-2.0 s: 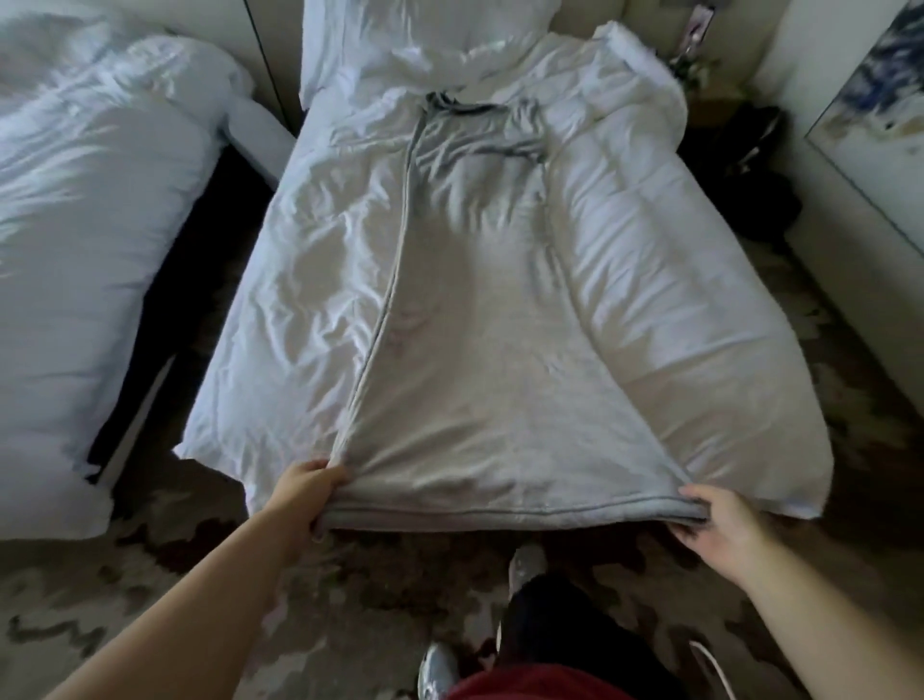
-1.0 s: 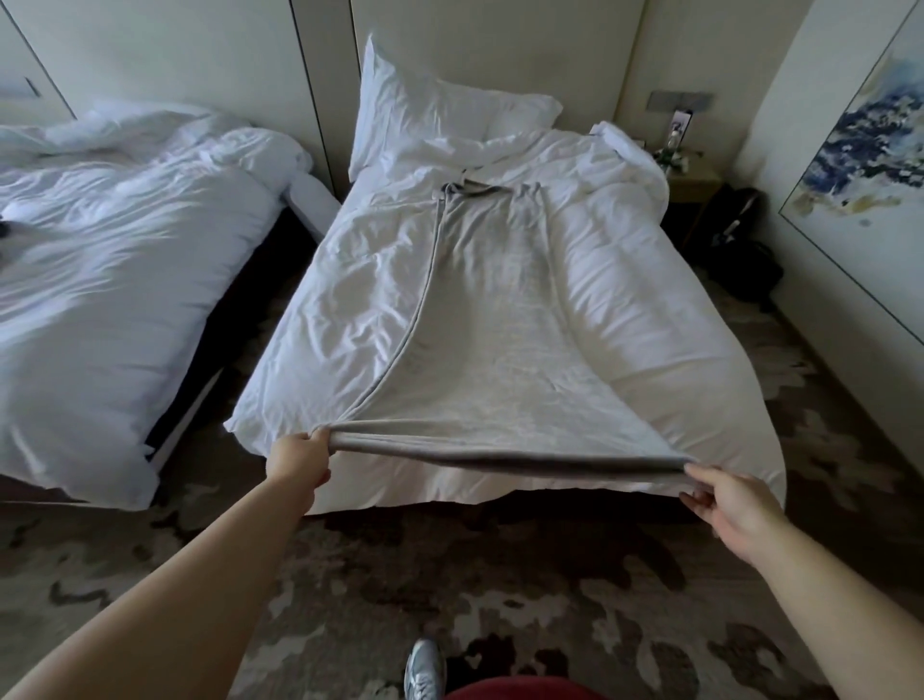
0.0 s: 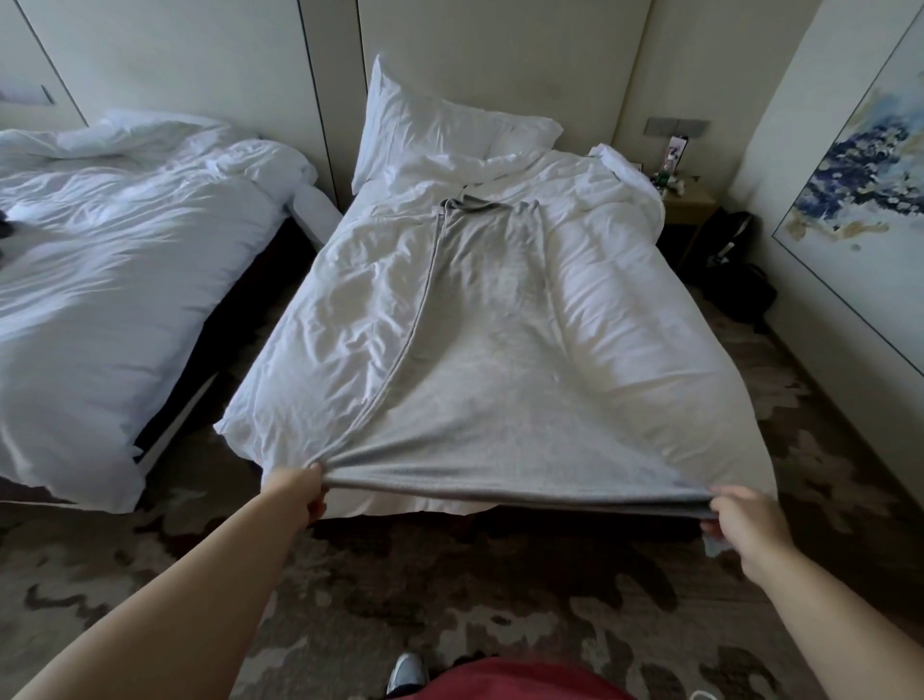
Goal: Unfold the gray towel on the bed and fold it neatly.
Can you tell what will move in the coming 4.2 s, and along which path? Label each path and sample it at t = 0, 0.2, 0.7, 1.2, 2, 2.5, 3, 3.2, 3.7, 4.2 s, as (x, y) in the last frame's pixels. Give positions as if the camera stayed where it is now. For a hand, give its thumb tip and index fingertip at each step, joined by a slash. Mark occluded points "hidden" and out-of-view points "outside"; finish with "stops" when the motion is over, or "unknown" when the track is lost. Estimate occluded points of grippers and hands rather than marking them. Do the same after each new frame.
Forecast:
gray towel: (498, 372) (498, 385) (502, 381) (499, 391) (495, 371) (481, 316) (490, 288) (491, 301) (493, 335) (489, 305)
left hand: (317, 462)/(314, 479) (330, 464)/(324, 481) (347, 476)/(332, 483) (334, 472)/(332, 465) (330, 446)/(326, 449) (342, 372)/(344, 365) (386, 314)/(387, 310) (400, 309)/(402, 308) (418, 413)/(410, 419) (391, 358)/(388, 362)
right hand: (719, 502)/(706, 485) (711, 528)/(702, 514) (731, 537)/(720, 518) (724, 543)/(713, 518) (719, 509)/(710, 488) (672, 418)/(666, 408) (623, 334)/(619, 329) (601, 334)/(597, 330) (567, 430)/(567, 431) (601, 380)/(600, 381)

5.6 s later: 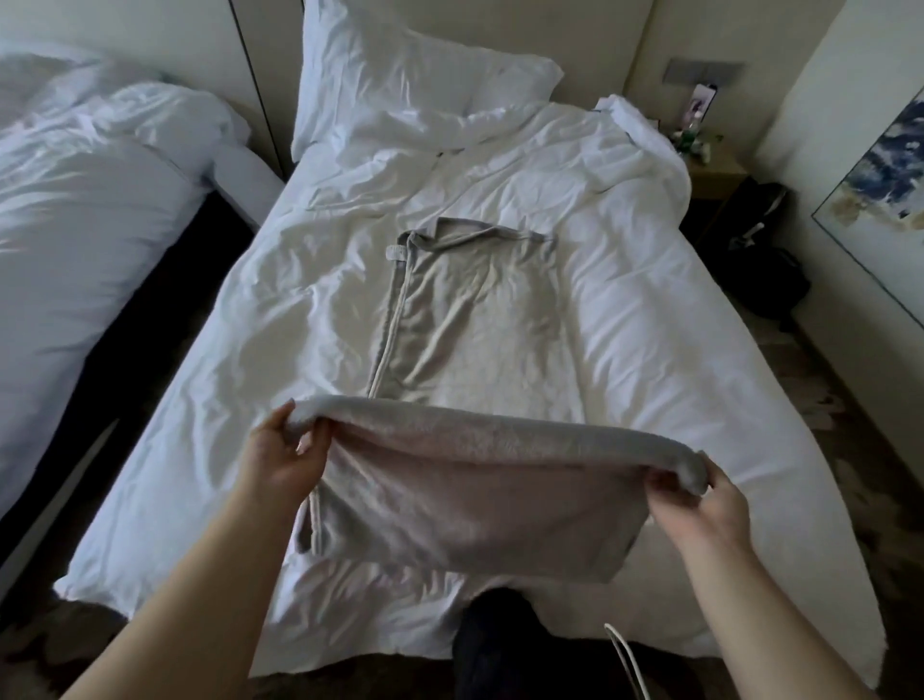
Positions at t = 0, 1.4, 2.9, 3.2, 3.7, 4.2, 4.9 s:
gray towel: (484, 411) (475, 404) (448, 569) (465, 466) (473, 423) (473, 429) (479, 398)
left hand: (310, 397)/(309, 398) (354, 490)/(354, 508) (227, 624)/(246, 618) (280, 438)/(295, 435) (401, 456)/(382, 441) (417, 440)/(398, 419) (404, 367)/(401, 352)
right hand: (686, 449)/(679, 441) (587, 520)/(583, 515) (688, 678)/(676, 641) (668, 483)/(656, 470) (534, 462)/(554, 443) (521, 445)/(535, 421) (524, 371)/(524, 374)

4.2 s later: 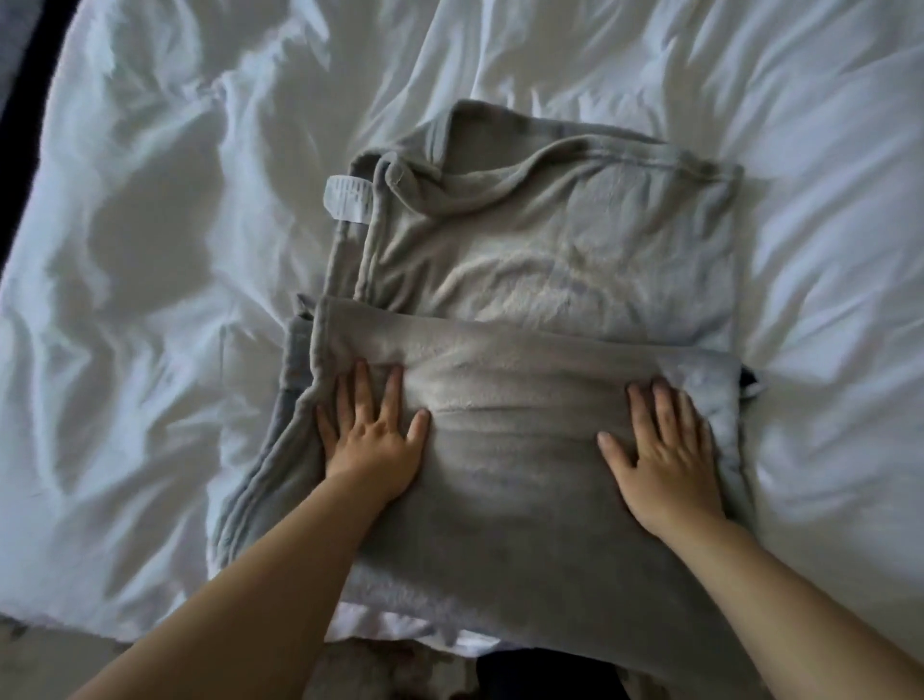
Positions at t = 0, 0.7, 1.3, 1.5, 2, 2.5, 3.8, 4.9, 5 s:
gray towel: (520, 390) (537, 344) (528, 330) (521, 315) (499, 401) (507, 464) (482, 420) (499, 460) (503, 453)
left hand: (421, 408)/(390, 361) (390, 287)/(390, 244) (391, 139)/(390, 129) (370, 106)/(364, 106) (215, 214)/(253, 190) (284, 493)/(299, 471) (297, 404)/(319, 455) (234, 426)/(230, 440) (239, 442)/(213, 435)
right hand: (602, 432)/(634, 383) (636, 296)/(632, 296) (613, 175)/(629, 132) (623, 183)/(642, 170) (739, 287)/(755, 268) (679, 589)/(674, 561) (343, 422)/(362, 447) (658, 499)/(653, 457) (720, 508)/(706, 481)

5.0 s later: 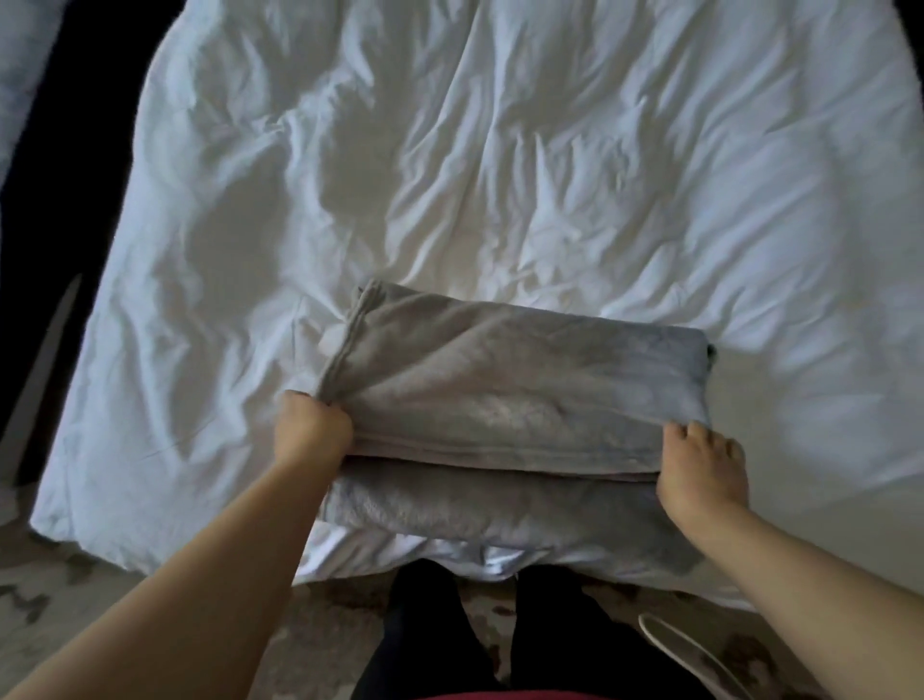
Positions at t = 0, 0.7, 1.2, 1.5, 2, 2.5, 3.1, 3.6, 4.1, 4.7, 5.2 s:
gray towel: (520, 419) (512, 424) (533, 429) (533, 429) (533, 429) (533, 429) (533, 429) (510, 430) (508, 435) (504, 434) (463, 423)
left hand: (329, 407)/(303, 404) (550, 459)/(529, 414) (468, 393)/(462, 376) (463, 356)/(455, 327) (419, 394)/(408, 352) (423, 400)/(409, 358) (497, 395)/(473, 351) (588, 443)/(566, 398) (623, 494)/(631, 454) (609, 463)/(614, 464) (491, 404)/(509, 407)
right hand: (679, 447)/(669, 431) (727, 474)/(717, 467) (506, 386)/(498, 347) (482, 371)/(482, 330) (450, 376)/(459, 337) (502, 383)/(518, 343) (612, 415)/(627, 372) (700, 404)/(714, 398) (669, 435)/(655, 435) (665, 457)/(651, 460) (513, 405)/(518, 407)

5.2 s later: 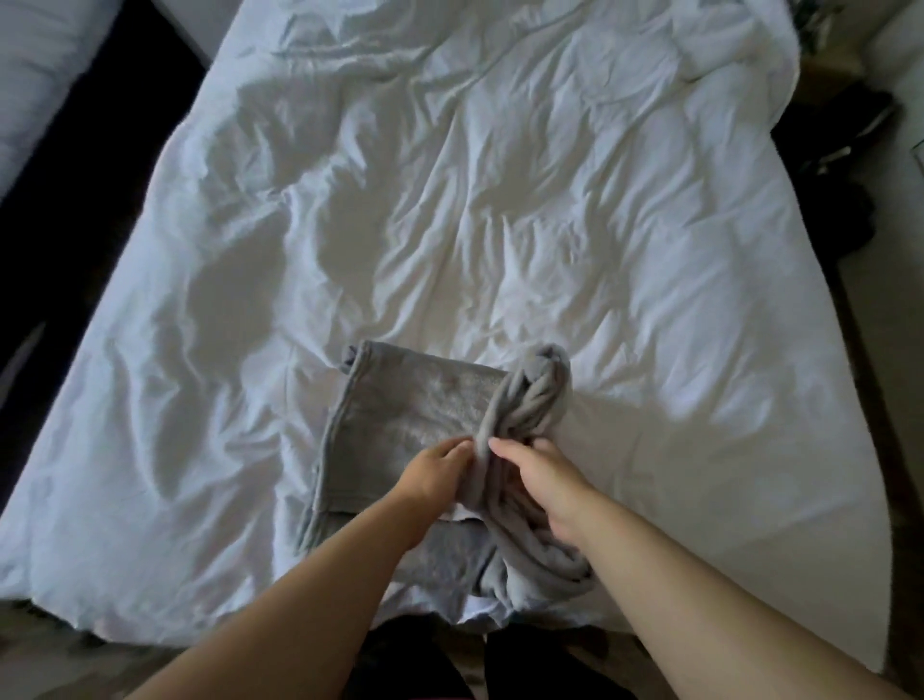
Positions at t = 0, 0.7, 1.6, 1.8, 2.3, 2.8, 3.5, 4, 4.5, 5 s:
left hand: (467, 442)/(483, 446) (523, 503)/(448, 441) (501, 486)/(474, 471) (522, 514)/(481, 483) (494, 526)/(477, 505) (424, 523)/(398, 518) (465, 568)/(417, 530) (475, 470)/(436, 449) (482, 475)/(438, 452) (434, 464)/(453, 466)
right hand: (488, 441)/(491, 445) (473, 457)/(464, 468) (508, 406)/(488, 384) (499, 397)/(490, 383) (486, 391)/(502, 386) (483, 373)/(497, 372) (468, 383)/(489, 379) (460, 386)/(473, 375) (539, 395)/(537, 418) (453, 419)/(458, 421)

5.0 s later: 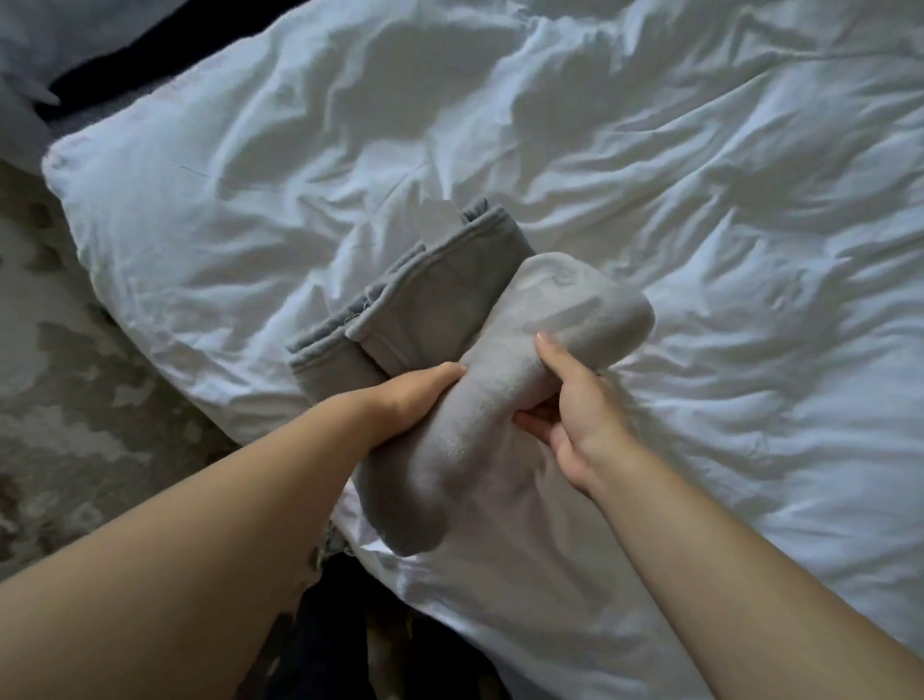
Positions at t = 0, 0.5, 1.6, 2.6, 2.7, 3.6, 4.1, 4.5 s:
gray towel: (469, 368) (424, 256) (402, 309) (415, 292) stops
left hand: (471, 370)/(486, 392) (365, 299)/(367, 278) (343, 298)/(335, 279) (368, 275)/(346, 259) (372, 280)/(351, 260) (375, 275)/(351, 255) (341, 297)/(262, 279) (322, 289)/(296, 339)
right hand: (533, 336)/(530, 351) (425, 266)/(436, 255) (423, 244)/(422, 209) (418, 215)/(410, 202) (417, 223)/(408, 209) (413, 222)/(411, 212) (467, 186)/(481, 190) (480, 186)/(474, 227)

